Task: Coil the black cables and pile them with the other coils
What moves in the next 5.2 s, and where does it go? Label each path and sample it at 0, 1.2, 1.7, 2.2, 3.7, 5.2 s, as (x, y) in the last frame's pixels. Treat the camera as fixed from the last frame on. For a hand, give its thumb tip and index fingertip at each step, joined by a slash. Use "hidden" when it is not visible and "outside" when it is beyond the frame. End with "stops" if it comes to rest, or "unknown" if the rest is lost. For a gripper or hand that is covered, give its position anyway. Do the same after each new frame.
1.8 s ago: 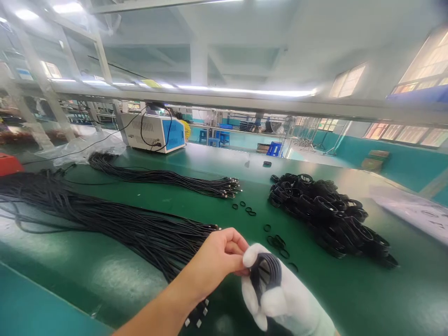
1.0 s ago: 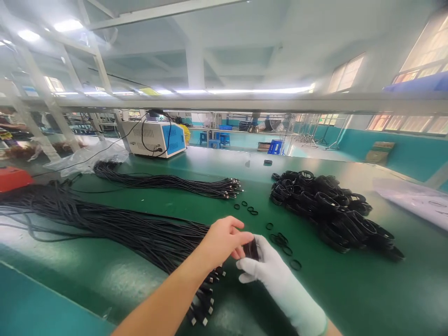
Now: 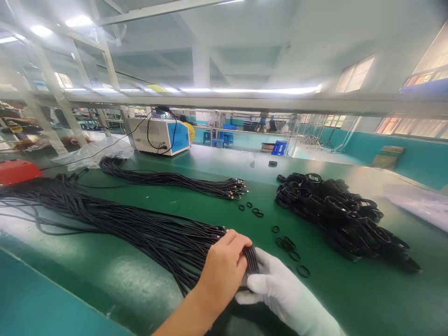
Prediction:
black cable: (250, 260) (286, 206) (291, 184) hidden hidden hidden
black cable: hidden hidden hidden hidden (249, 296) (268, 286)
left hand: (235, 257)/(252, 249) (233, 240)/(237, 235) unknown
right hand: (250, 283)/(240, 257) (282, 214)/(285, 199) (292, 179)/(295, 177) (288, 183)/(288, 176) (240, 281)/(228, 305) (273, 251)/(248, 249)

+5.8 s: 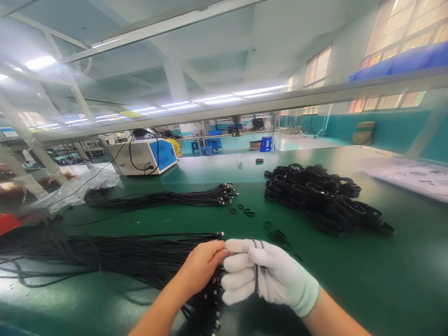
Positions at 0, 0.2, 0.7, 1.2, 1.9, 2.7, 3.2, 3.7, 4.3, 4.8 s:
black cable: (256, 269) (262, 252) (243, 287) (250, 261) (253, 261) (235, 307) (248, 261) (230, 289) (233, 300) (232, 313)
left hand: (225, 247)/(229, 258) (224, 281)/(227, 290) (232, 261)/(236, 262) (232, 293)/(233, 303) (214, 273)/(219, 277) (223, 269)/(228, 279) (217, 285)/(225, 287) (227, 289)/(217, 288) (213, 267)/(220, 274) (226, 285)/(226, 281)
right hand: (253, 252)/(232, 248) (258, 228)/(248, 225) (245, 294)/(228, 291) (243, 249)/(234, 244) (250, 246)/(245, 246) (231, 308)/(225, 299) (245, 238)/(235, 232) (221, 281)/(214, 284) (223, 287)/(214, 297) (229, 299)/(213, 308)

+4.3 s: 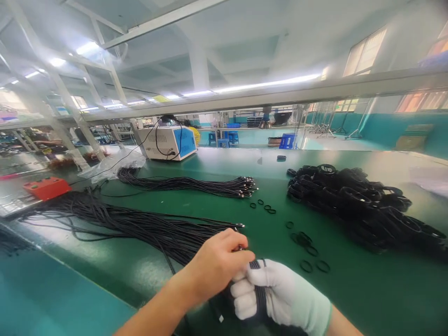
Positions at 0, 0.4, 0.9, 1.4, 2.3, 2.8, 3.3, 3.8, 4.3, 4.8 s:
black cable: (260, 289) (260, 301) (254, 276) (256, 288) (268, 296) (271, 306) (258, 292) (261, 277) (257, 277) (255, 278)
left hand: (239, 254)/(245, 261) (253, 274)/(251, 269) (244, 273)/(250, 266) (247, 281)/(252, 279) (258, 282)/(279, 275) (255, 284)/(273, 285) (248, 272)/(265, 279) (250, 261)/(256, 258) (252, 261)/(251, 259) (244, 262)/(250, 265)
right hand: (250, 274)/(240, 282) (260, 288)/(241, 292) (252, 290)/(238, 303) (250, 315)/outside (262, 313)/(245, 302) unknown

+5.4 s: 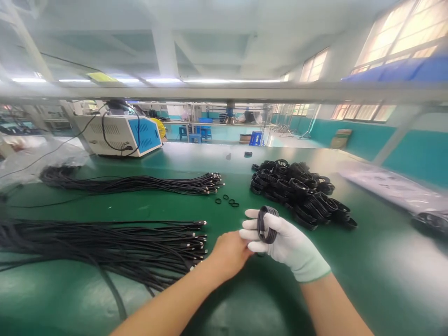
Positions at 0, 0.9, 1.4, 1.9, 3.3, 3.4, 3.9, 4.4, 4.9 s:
black cable: (267, 225) hidden hidden (215, 269) (227, 275) (223, 270) (213, 254) stops
small black elastic band: hidden (210, 276) (214, 285) (219, 295) (225, 272) (220, 266) hidden hidden hidden
left hand: (250, 253)/(253, 253) (206, 264)/(209, 268) (209, 318)/(214, 295) (220, 306)/(220, 264) (215, 260)/(230, 244) (218, 256)/(226, 243) (216, 262)/(212, 262) (200, 257)/(211, 245) (203, 249)/(213, 243)

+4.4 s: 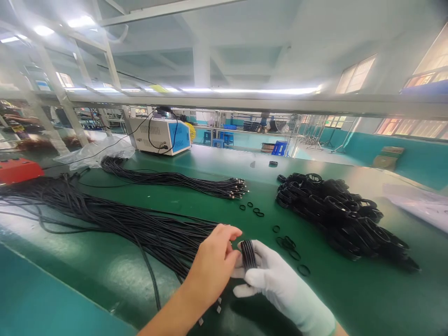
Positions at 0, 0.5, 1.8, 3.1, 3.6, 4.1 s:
black cable: (248, 257) (247, 255) (244, 259) (283, 207) hidden hidden
left hand: (235, 253)/(246, 244) (236, 246)/(247, 243) (236, 248)/(241, 238) (233, 238)/(235, 230) (233, 257)/(239, 253) (200, 230)/(202, 229)
right hand: (248, 278)/(239, 252) (247, 273)/(237, 249) (251, 256)/(233, 252) (279, 213)/(281, 199) unknown

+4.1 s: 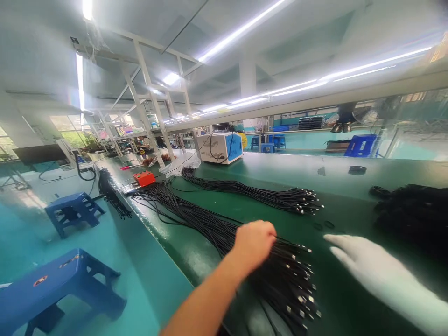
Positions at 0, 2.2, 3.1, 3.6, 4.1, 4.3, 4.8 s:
black cable: (272, 241) hidden (394, 289) (422, 311) outside outside (431, 335)
left hand: (275, 241)/(276, 240) (238, 225)/(247, 216) (354, 285)/(361, 298) unknown

